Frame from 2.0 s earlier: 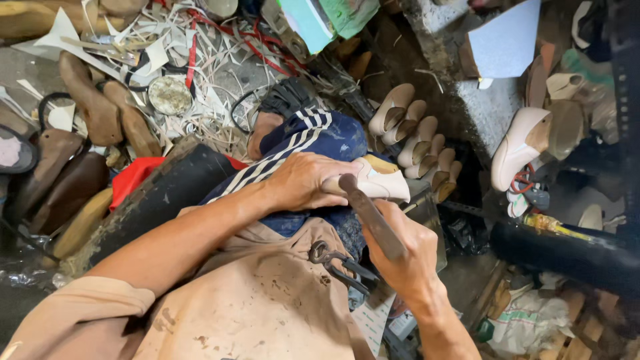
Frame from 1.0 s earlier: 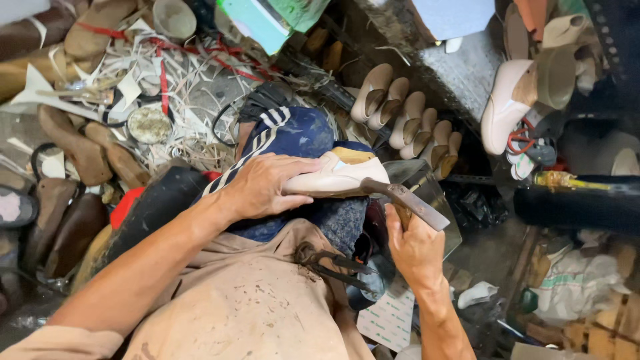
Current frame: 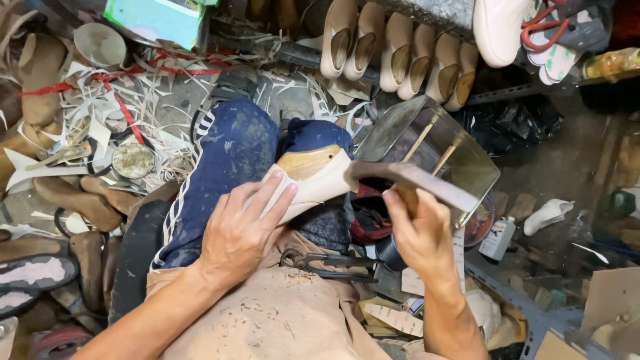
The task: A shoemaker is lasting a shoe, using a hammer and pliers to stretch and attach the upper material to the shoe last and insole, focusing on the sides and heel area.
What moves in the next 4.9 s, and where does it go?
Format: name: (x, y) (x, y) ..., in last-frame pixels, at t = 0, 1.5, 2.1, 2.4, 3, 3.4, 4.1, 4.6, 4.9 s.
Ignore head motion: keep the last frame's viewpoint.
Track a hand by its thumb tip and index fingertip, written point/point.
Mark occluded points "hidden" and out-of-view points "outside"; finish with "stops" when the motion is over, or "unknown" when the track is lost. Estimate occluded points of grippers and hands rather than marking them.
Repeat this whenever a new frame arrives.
cream slip-on shoe on a wooden last: (302, 185) (269, 223) (272, 168) (269, 158) (278, 154) (259, 153) (262, 156) (270, 162) (267, 166)
cobbler's hammer with wooden handle: (410, 185) (407, 9) stops
dark metal pincer pliers: (320, 264) (320, 264) (320, 264) (320, 264) (320, 264) (320, 264) (320, 264) (316, 260) (353, 262)
left hand: (283, 225)/(293, 194) (283, 250)/(258, 212) (270, 188)/(271, 179) (260, 180)/(260, 174) (290, 188)/(287, 161) (300, 174)/(299, 164) (310, 179)/(300, 170) (243, 203)/(239, 156) (244, 203)/(226, 154)
right hand: (392, 199)/(390, 208) (344, 210)/(343, 188) (303, 176)/(291, 170) (339, 183)/(340, 161) (297, 177)/(307, 134) (304, 178)/(313, 136) (305, 181)/(317, 143) (332, 258)/(344, 249) (363, 268)/(354, 264)

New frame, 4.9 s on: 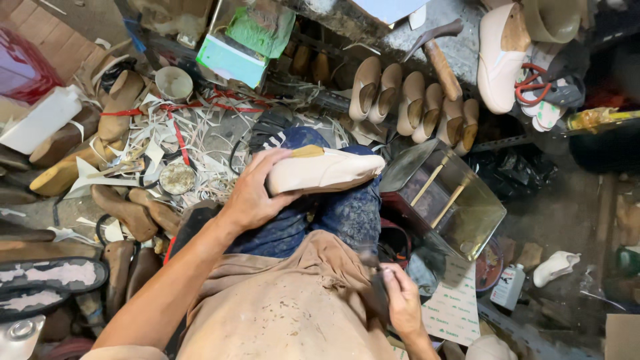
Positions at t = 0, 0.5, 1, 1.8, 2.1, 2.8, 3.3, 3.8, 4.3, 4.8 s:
cream slip-on shoe on a wooden last: (322, 171) (341, 224) (342, 222) (329, 166) (331, 163) (341, 147) (344, 147) (344, 159) (347, 160) (346, 168)
dark metal pincer pliers: (378, 275) (365, 245) (368, 242) (339, 216) (337, 207) (346, 183) (344, 187) (334, 206) (349, 204) (341, 202)
left hand: (300, 201)/(292, 159) (338, 258)/(338, 212) (341, 258)/(348, 205) (313, 187)/(318, 165) (312, 186)/(321, 168) (325, 161)/(332, 142) (325, 162)/(330, 144) (323, 186)/(331, 151) (334, 181)/(331, 156) (325, 187)/(336, 161)
right hand: (389, 278)/(379, 275) (362, 246)/(352, 251) (360, 248)/(352, 250) (333, 237)/(331, 231) (335, 230)/(331, 223) (346, 217)/(340, 224) (340, 207)/(339, 222) (332, 222)/(333, 229) (346, 232)/(353, 200) (342, 226)/(349, 197)

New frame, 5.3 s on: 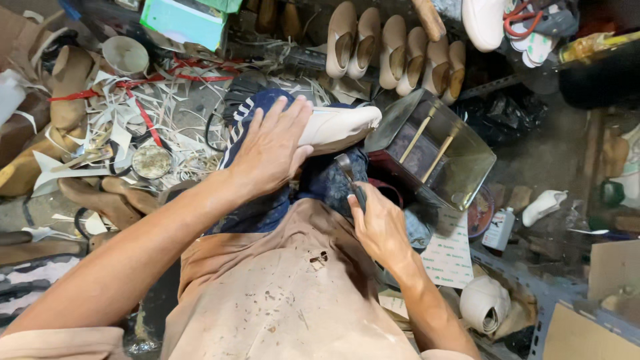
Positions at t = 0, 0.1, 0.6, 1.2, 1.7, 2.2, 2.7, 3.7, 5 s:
dark metal pincer pliers: (352, 180) (357, 177) (357, 167) (355, 166) (372, 155) (364, 163) (365, 155) stops
left hand: (308, 156)/(309, 113) (315, 153)/(328, 121) (321, 155)/(333, 127) (322, 151)/(332, 120) (327, 146)/(332, 107) (325, 147)/(333, 110) (329, 149)/(333, 109) (332, 145)/(337, 109) (330, 151)/(338, 115)
right hand: (353, 203)/(353, 192) (360, 199)/(364, 180) (357, 193)/(363, 186) (360, 185)/(364, 181) (376, 175)/(383, 164) (362, 182)/(362, 166) (370, 180)/(373, 174) (382, 184)/(378, 160) (374, 179)/(380, 176)

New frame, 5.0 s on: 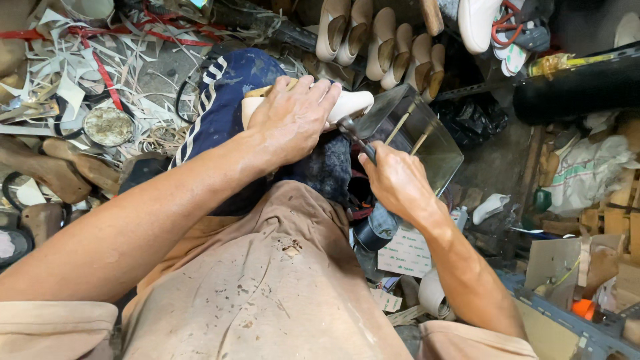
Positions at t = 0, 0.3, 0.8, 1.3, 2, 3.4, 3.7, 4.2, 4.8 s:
cream slip-on shoe on a wooden last: (322, 106) (326, 103) (321, 106) (327, 106) (326, 108) (306, 118) (298, 113) (297, 118) (302, 118)
cobbler's hammer with wooden handle: (432, 15) (432, 15) (432, 15) (432, 15) (432, 15) outside (439, 50) (379, 121) (421, 119)
dark metal pincer pliers: (360, 142) (363, 138) (356, 143) (352, 148) (351, 146) (319, 230) stops
left hand: (325, 132)/(338, 94) (331, 128)/(337, 86) (335, 131)/(331, 94) (331, 125)/(333, 90) (336, 126)/(336, 102) (336, 125)/(337, 106) (318, 124)/(332, 104) (322, 128)/(336, 112) (320, 129)/(338, 104)
right hand: (365, 164)/(369, 163) (365, 155)/(373, 144) (361, 161)/(364, 154) (353, 153)/(354, 151) (366, 163)/(362, 155) (420, 8)/outside (417, 73)/(420, 60) (362, 132)/(353, 147) (400, 131)/(385, 139)

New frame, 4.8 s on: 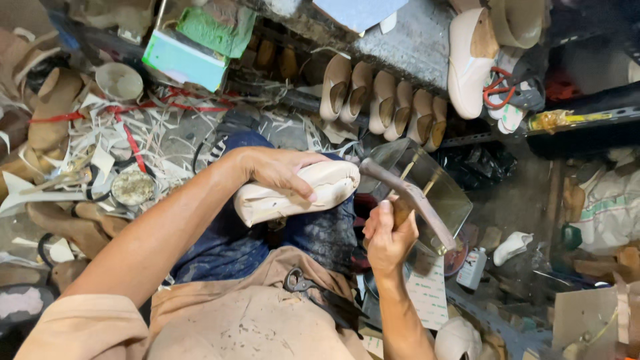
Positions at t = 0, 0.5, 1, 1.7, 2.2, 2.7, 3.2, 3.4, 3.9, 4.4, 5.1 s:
cream slip-on shoe on a wooden last: (298, 192) (295, 194) (301, 191) (297, 196) (307, 232) (302, 207) (304, 212) stops
cobbler's hammer with wooden handle: (405, 202) (365, 201) (314, 221) (338, 220) (410, 236) (392, 234) (387, 223) (377, 225) (366, 226) (365, 224) (379, 244)
left hand: (314, 205)/(333, 175) (326, 172)/(332, 179) (321, 177)/(341, 169) (319, 174)/(329, 172) (298, 274)/(304, 216) (308, 238)/(299, 208) (309, 244)/(301, 218) (310, 248)/(301, 222) (313, 249)/(303, 225) (313, 248)/(301, 224) (318, 244)/(305, 211)
right hand: (389, 206)/(376, 212) (353, 213)/(353, 211) (305, 232)/(307, 224) (331, 231)/(333, 241) (409, 248)/(406, 245) (369, 240)/(364, 242) (365, 235)/(364, 233) (353, 230)/(353, 227) (346, 235)/(346, 233) (347, 229)/(351, 229) (367, 243)/(367, 245)

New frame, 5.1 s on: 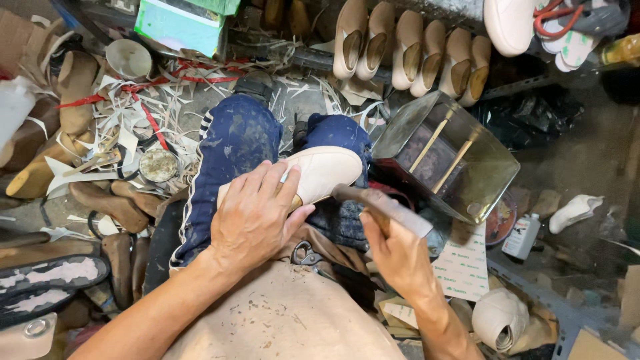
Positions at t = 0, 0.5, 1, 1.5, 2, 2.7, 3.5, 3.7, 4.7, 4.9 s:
cream slip-on shoe on a wooden last: (298, 180) (301, 179) (305, 178) (310, 174) (300, 177) (287, 182) (287, 147) (284, 154) (283, 159) (283, 161)
cobbler's hammer with wooden handle: (380, 209) (371, 187) (376, 182) (369, 233) (400, 213) (422, 160) outside stops
left hand: (314, 211)/(298, 175) (318, 209)/(297, 177) (320, 209)/(300, 175) (312, 196)/(290, 169) (316, 203)/(295, 172) (317, 251)/(316, 228) (262, 124)/(302, 116) (248, 132)/(297, 129) (246, 135)/(301, 137) (246, 135)/(302, 138)
right hand: (370, 207)/(372, 210) (356, 199)/(358, 206) (357, 200)/(359, 218) (352, 236)/(356, 235) (376, 222)/(375, 221) (404, 172)/(406, 184) (429, 47)/(433, 27) (396, 155)/(381, 156) (359, 202)/(353, 193) (356, 202)/(351, 194)

